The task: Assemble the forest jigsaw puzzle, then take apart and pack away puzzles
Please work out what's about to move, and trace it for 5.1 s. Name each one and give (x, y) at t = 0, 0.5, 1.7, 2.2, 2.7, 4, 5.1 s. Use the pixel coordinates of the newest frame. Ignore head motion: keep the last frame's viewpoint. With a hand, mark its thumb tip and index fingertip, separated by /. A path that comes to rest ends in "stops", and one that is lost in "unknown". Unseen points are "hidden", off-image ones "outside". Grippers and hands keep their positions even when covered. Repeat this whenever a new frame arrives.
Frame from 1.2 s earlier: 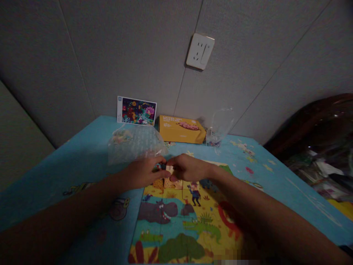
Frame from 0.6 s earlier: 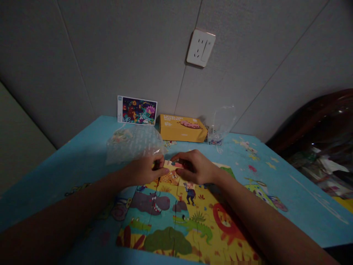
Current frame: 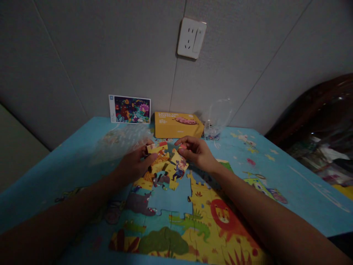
clear plastic bag of puzzle pieces: (122, 143) (122, 143) (122, 143) (122, 143) (122, 143) (122, 143) (67, 149)
bunch of yellow puzzle pieces: (168, 162) (164, 160) (167, 154) (169, 156) (170, 155) (182, 145) (181, 148)
left hand: (158, 156)/(155, 155) (164, 160)/(163, 156) (156, 148)/(156, 157) (154, 165)/(151, 162) unknown
right hand: (177, 151)/(176, 147) (168, 158)/(167, 143) (166, 160)/(166, 153) (167, 162)/(172, 159) (168, 161)/(175, 158) (181, 143)/(185, 136) (180, 142)/(179, 144)

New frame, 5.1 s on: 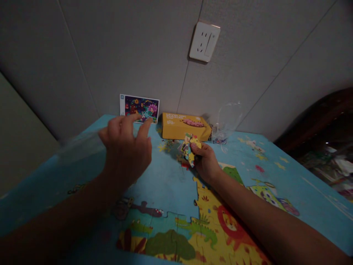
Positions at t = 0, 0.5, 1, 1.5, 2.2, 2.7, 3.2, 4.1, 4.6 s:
colorful animal jigsaw puzzle: (196, 221) (196, 221) (196, 221) (196, 221) (196, 221) (198, 226) (200, 229) (209, 227) (209, 228)
clear plastic bag of puzzle pieces: (88, 144) (83, 147) (144, 184) (161, 173) (161, 170) (157, 151) (141, 143) stops
bunch of yellow puzzle pieces: (190, 149) (186, 153) (177, 170) (170, 173) (161, 176) (163, 159) (155, 155) (141, 147) (141, 147)
left hand: (147, 139)/(154, 125) (132, 159)/(114, 150) (166, 153)/(164, 147) (179, 166)/(179, 148) (175, 157)/(176, 149) (173, 173)/(179, 148) (149, 154)/(158, 148) outside/(223, 262) outside/(215, 249)
right hand: (189, 144)/(187, 146) (183, 148)/(183, 151) (175, 170)/(172, 168) unknown

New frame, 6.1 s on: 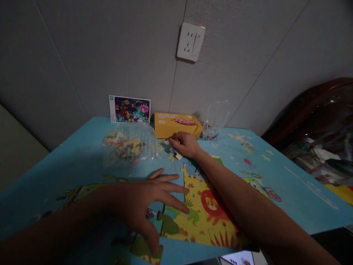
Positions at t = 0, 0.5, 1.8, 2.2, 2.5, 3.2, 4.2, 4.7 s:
colorful animal jigsaw puzzle: (199, 210) (201, 210) (201, 210) (201, 210) (201, 210) (204, 189) (198, 196) (199, 198)
stack of multicolored puzzle pieces: (174, 150) hidden (151, 187) (165, 147) (156, 159) (161, 157) (158, 155) (161, 157)
left hand: (159, 245)/(191, 217) (157, 207)/(175, 185) (161, 183)/(164, 176) (155, 149)/(158, 141) (157, 147)/(160, 144) (159, 163)/(168, 150) (160, 154)/(165, 148) (163, 162)/(168, 144)
right hand: (169, 140)/(175, 145) (154, 202)/(168, 177) (137, 218)/(150, 186) (169, 141)/(171, 148) (157, 152)/(155, 156) (169, 243)/(170, 199) (165, 157)/(170, 152) (167, 171)/(176, 157)

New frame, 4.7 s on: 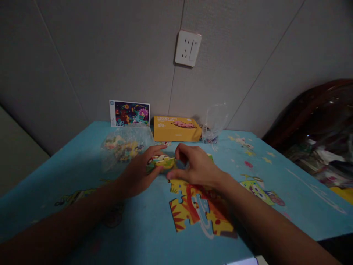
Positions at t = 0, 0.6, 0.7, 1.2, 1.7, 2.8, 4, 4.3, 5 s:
colorful animal jigsaw puzzle: (199, 202) (205, 194) (205, 194) (202, 193) (198, 194) (205, 201) (204, 205) (199, 205) (199, 205)
left hand: (162, 166)/(167, 148) (165, 165)/(170, 151) (168, 172)/(171, 152) (159, 161)/(164, 145) (159, 160)/(163, 145) (162, 163)/(166, 148) (165, 172)/(173, 160) (163, 166)/(169, 153) (163, 165)/(166, 153)
right hand: (166, 176)/(175, 161) (165, 176)/(175, 170) (166, 164)/(174, 163) (177, 185)/(179, 157) (172, 165)/(178, 166) (168, 206)/(174, 179) (187, 170)/(194, 150) (179, 155)/(186, 153) (177, 176)/(181, 158)

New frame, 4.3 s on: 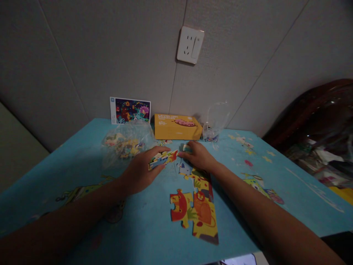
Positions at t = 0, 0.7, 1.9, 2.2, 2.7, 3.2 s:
colorful animal jigsaw puzzle: (199, 202) (199, 202) (197, 203) (195, 203) (190, 204) (182, 192)
right hand: (179, 153)/(186, 151) (178, 174)/(181, 156) (191, 172)/(193, 156) (191, 175)/(198, 164) (188, 179)/(193, 161) (191, 135)/(196, 139)

